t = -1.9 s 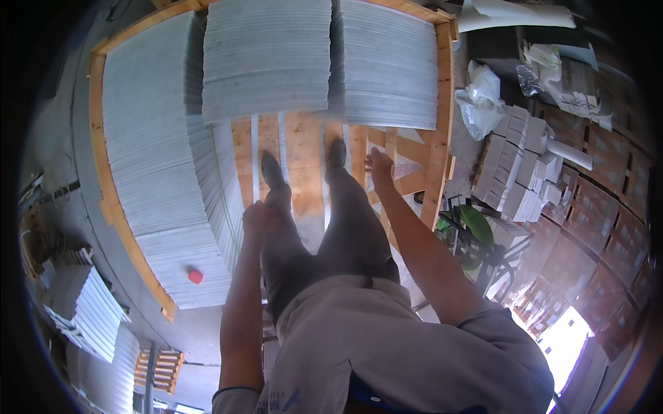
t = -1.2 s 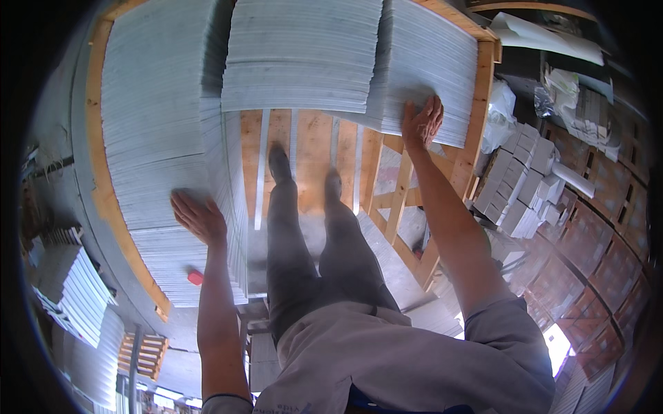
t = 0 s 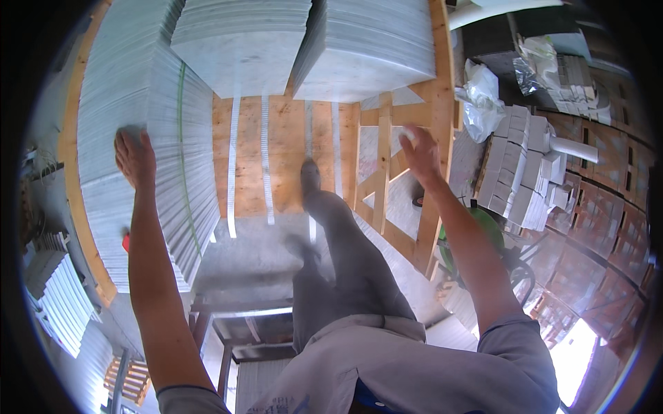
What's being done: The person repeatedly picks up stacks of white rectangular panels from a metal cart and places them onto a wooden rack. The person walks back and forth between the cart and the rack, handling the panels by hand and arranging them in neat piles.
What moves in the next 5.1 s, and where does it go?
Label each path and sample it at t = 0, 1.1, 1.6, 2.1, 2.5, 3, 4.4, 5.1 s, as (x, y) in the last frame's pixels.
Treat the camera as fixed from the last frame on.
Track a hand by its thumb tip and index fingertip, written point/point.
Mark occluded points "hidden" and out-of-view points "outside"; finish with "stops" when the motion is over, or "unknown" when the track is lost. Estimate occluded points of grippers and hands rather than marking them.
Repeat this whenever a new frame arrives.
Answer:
left hand: (143, 130)/(123, 130) (331, 329)/(332, 330) (380, 329)/(381, 328) (393, 341)/(394, 335) (409, 350)/(409, 345) (410, 355)/(412, 350) (362, 400)/(362, 395) outside
right hand: (403, 137)/(407, 127) (404, 244)/(409, 242) (398, 247)/(399, 238) (375, 273)/(373, 266) (372, 318)/(371, 315) (341, 368)/(340, 365) (315, 412)/(316, 403) (318, 410)/(318, 401)

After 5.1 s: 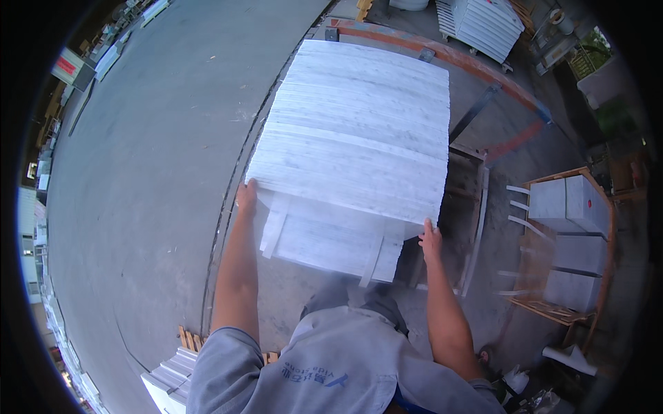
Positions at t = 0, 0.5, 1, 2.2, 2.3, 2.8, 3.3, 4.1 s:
white marble panel: (337, 205) (339, 206) (339, 213) (328, 228) (331, 229) (332, 244) (380, 297) (482, 343)
left hand: (252, 180)/(250, 181) (251, 183)/(251, 187) (248, 188)/(249, 193) (236, 205)/(243, 212) (234, 205)/(241, 213) (248, 239)/(247, 236) (295, 279)/(293, 273) (459, 306)/(452, 309)
right hand: (427, 220)/(426, 228) (430, 224)/(424, 232) (425, 233)/(422, 237) (397, 241)/(388, 247) (385, 240)/(375, 244) (371, 264)/(373, 262) (422, 337)/(421, 332) (500, 385)/(501, 381)

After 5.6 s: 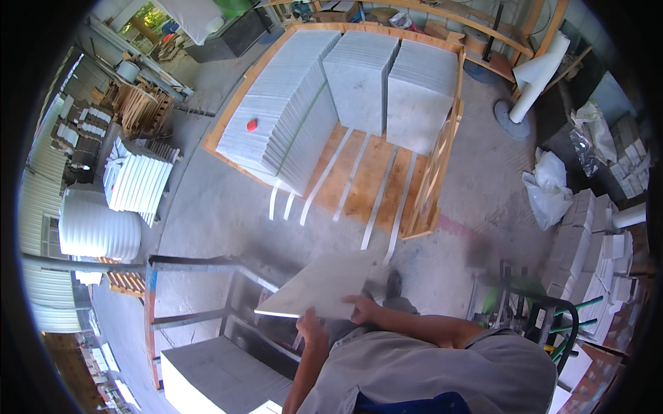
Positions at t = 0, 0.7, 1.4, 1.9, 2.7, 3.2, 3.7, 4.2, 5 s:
white marble panel: (323, 285) (351, 209) (353, 173) (347, 155) (348, 153) (355, 134) (361, 113) stops
left hand: (319, 312)/(314, 306) (284, 187)/(295, 187) (321, 126)/(322, 128) (323, 108)/(326, 110) (325, 107)/(327, 111) (322, 80)/(333, 88) (331, 129)/(334, 134) (280, 222)/(281, 227) (322, 299)/(325, 298)
right hand: (340, 301)/(336, 296) (336, 197)/(338, 190) (371, 144)/(369, 148) (365, 133)/(367, 134) (367, 122)/(367, 126) (381, 118)/(373, 126) (393, 174)/(390, 181) (391, 220)/(390, 227) (385, 251)/(388, 256)

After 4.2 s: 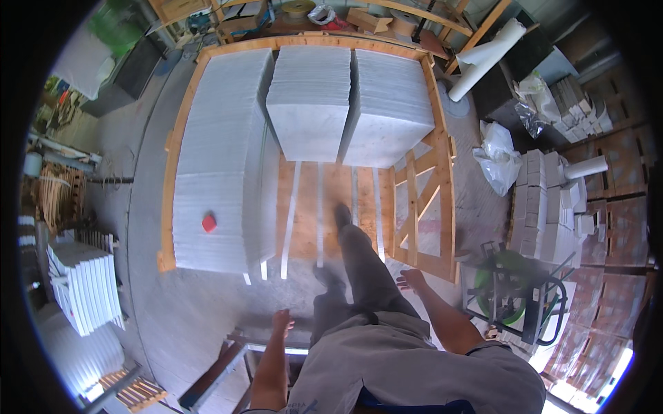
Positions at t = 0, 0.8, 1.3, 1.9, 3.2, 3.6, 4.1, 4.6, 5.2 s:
left hand: (288, 309)/(290, 312) (360, 354)/(361, 351) (418, 373)/(418, 370) (445, 398)/(446, 394) outside outside outside outside outside
right hand: (401, 271)/(400, 274) (406, 299)/(408, 301) (434, 272)/(435, 276) (407, 364)/(407, 360) outside outside outside outside outside

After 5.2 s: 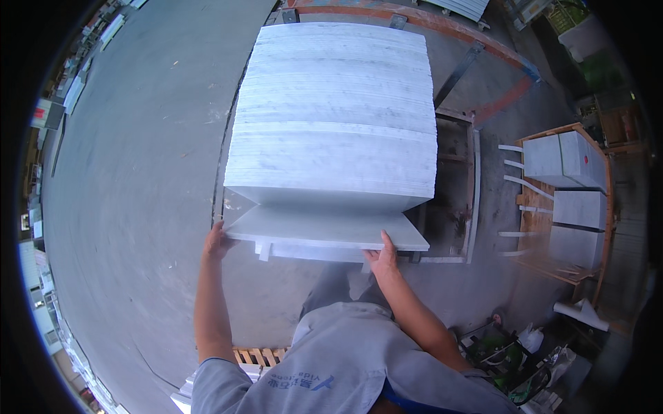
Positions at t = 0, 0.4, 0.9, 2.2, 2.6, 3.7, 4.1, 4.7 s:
white marble panel: (326, 228) (325, 240) (338, 268) (466, 296) (486, 268) (532, 226) (534, 208) (518, 204)
left hand: (221, 223)/(231, 226) (242, 232)/(248, 237) (252, 265)/(262, 266) (473, 271)/(464, 271) (506, 276)/(508, 264) (556, 195)/(548, 197) (565, 185)/(558, 185) (551, 189)/(545, 191)
right hand: (384, 232)/(378, 233) (375, 257)/(375, 256) (401, 280)/(398, 277) (501, 330)/(498, 328) (518, 293)/(518, 288) (565, 246)/(561, 247) (564, 226)/(560, 227) (552, 207)/(549, 208)

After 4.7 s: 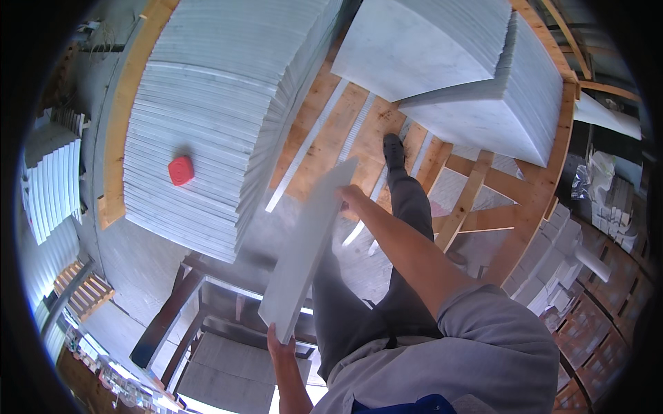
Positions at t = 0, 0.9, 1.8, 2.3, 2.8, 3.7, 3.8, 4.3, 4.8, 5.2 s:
white marble panel: (304, 248) (328, 232) (376, 199) (375, 195) (391, 168) (410, 91) (411, 89) (415, 81) (418, 49) (418, 49)
left hand: (270, 325)/(274, 319) (286, 299)/(308, 294) (332, 260)/(331, 254) (323, 252)/(322, 245) (306, 196)/(308, 191) (308, 57)/(305, 61) (308, 52)/(305, 57) (315, 24)/(313, 34) (329, 38)/(326, 58) (328, 89)/(323, 88)
right hand: (334, 191)/(334, 192) (340, 260)/(341, 260) (429, 187)/(420, 188) (425, 189)/(419, 188) (432, 185)/(424, 181) (446, 120)/(432, 116) (447, 115)/(431, 112) (452, 98)/(437, 94) (416, 128)/(414, 132) (407, 157)/(407, 159)

